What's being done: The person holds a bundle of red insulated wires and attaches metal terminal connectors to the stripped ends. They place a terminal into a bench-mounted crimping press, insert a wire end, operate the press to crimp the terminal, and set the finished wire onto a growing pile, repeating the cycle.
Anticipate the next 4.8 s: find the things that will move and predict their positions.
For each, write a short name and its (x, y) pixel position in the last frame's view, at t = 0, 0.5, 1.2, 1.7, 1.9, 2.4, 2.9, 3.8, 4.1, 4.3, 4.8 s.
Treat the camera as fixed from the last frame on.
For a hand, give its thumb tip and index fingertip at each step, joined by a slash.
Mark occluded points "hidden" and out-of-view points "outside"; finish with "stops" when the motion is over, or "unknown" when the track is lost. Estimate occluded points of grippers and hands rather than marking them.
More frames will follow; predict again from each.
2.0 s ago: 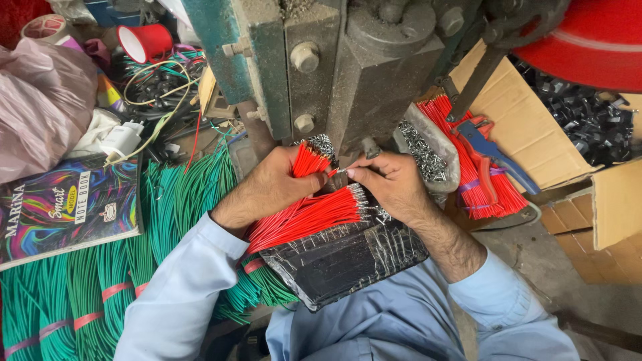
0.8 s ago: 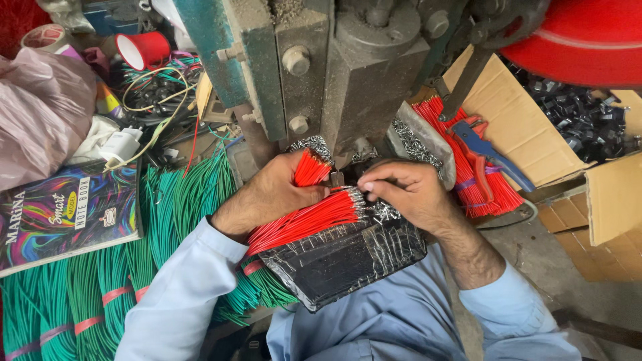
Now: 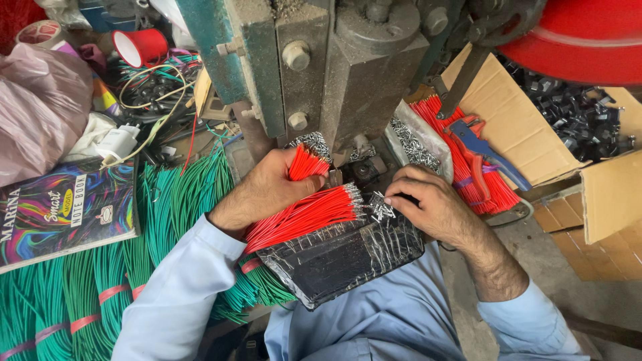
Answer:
right hand: (389, 202)/(390, 195) (389, 186)/(387, 175) (345, 170)/(345, 168) (347, 173)/(346, 168) (365, 185)/(357, 179) (395, 211)/(393, 201) (396, 209)/(400, 203) (394, 203)/(392, 193) (394, 203)/(392, 196) stops

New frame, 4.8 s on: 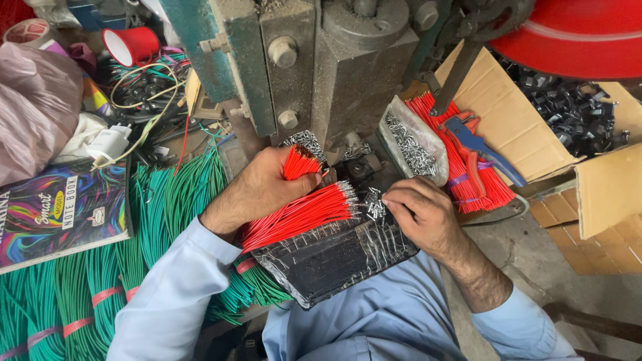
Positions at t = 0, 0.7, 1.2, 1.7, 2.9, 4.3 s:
right hand: (389, 200)/(388, 196) (343, 166)/(340, 163) (340, 167)/(339, 165) (340, 166)/(338, 163) (376, 193)/(376, 181) (383, 184)/(387, 179)

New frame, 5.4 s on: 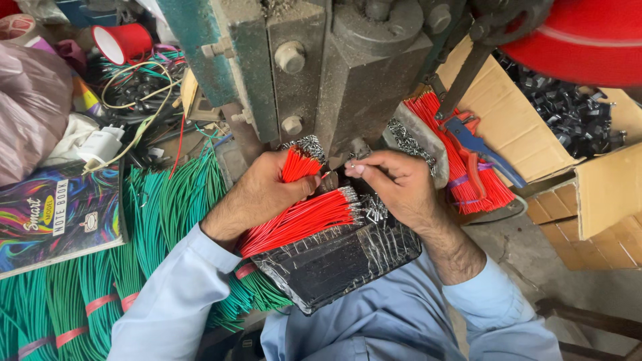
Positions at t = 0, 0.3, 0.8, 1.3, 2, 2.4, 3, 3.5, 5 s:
right hand: (363, 170)/(355, 165) (350, 167)/(346, 162) (342, 172)/(343, 171) (373, 187)/(365, 180) (372, 174)/(366, 172) (343, 171)/(342, 170) (344, 173)/(342, 170) (370, 201)/(370, 195) (342, 172)/(341, 171)

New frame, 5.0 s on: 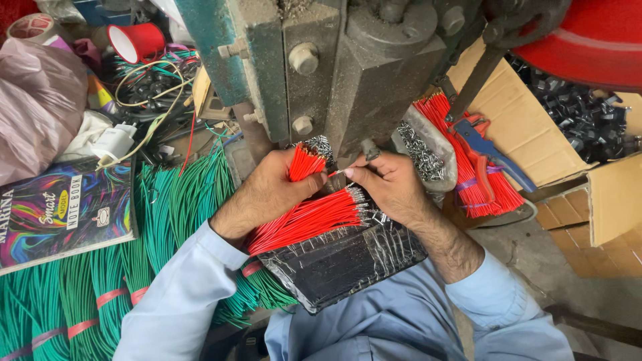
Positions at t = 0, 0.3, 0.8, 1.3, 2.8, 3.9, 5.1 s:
right hand: (350, 173)/(350, 171) (352, 173)/(348, 167) (382, 200)/(379, 193) (370, 170)/(367, 167) (393, 185)/(391, 181) (353, 173)/(351, 169) (377, 171)/(375, 162)

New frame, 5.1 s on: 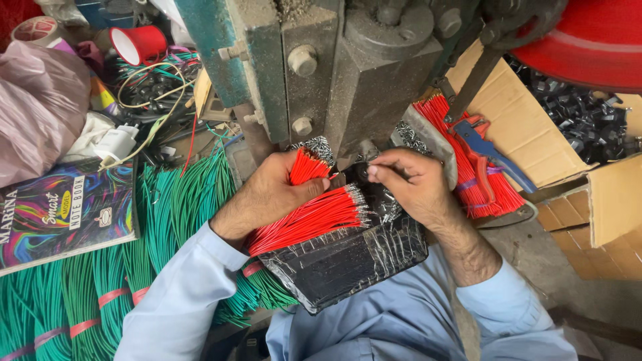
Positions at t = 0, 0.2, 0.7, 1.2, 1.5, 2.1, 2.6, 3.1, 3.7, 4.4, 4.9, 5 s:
right hand: (377, 172)/(374, 163) (353, 172)/(352, 167) (352, 173)/(351, 169) (373, 187)/(365, 180) (388, 190)/(388, 182) (357, 168)/(354, 166) (352, 173)/(351, 171) (399, 195)/(398, 186) (401, 179)/(392, 169) (358, 170)/(354, 167) (351, 174)/(350, 171) (350, 173)/(353, 173)

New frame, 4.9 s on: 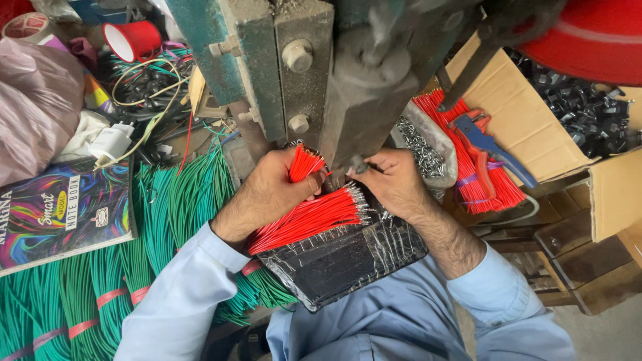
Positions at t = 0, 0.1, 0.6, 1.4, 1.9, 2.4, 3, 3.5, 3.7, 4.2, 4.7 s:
bundle of red wires: (304, 203) (305, 202) (304, 204) (309, 207) (306, 204) (306, 204) (304, 205) (304, 205) (311, 212) (347, 247) (321, 218)
left hand: (320, 177)/(320, 176) (319, 178)/(321, 175) (321, 179)/(321, 176) (331, 192)/(332, 188) (324, 180)/(326, 180) (328, 186)/(328, 180) (326, 183)/(326, 180) (324, 184)/(324, 181) (333, 199)/(337, 189) (349, 269)/(346, 251) (338, 199)/(339, 189)
right hand: (350, 171)/(348, 168) (349, 170)/(352, 170) (357, 198)/(354, 189) (351, 191)/(350, 184) (395, 192)/(391, 182) (387, 200)/(385, 194) (389, 184)/(385, 167) (378, 196)/(375, 186) (384, 190)/(375, 181) (375, 197)/(380, 184) (389, 182)/(389, 177)

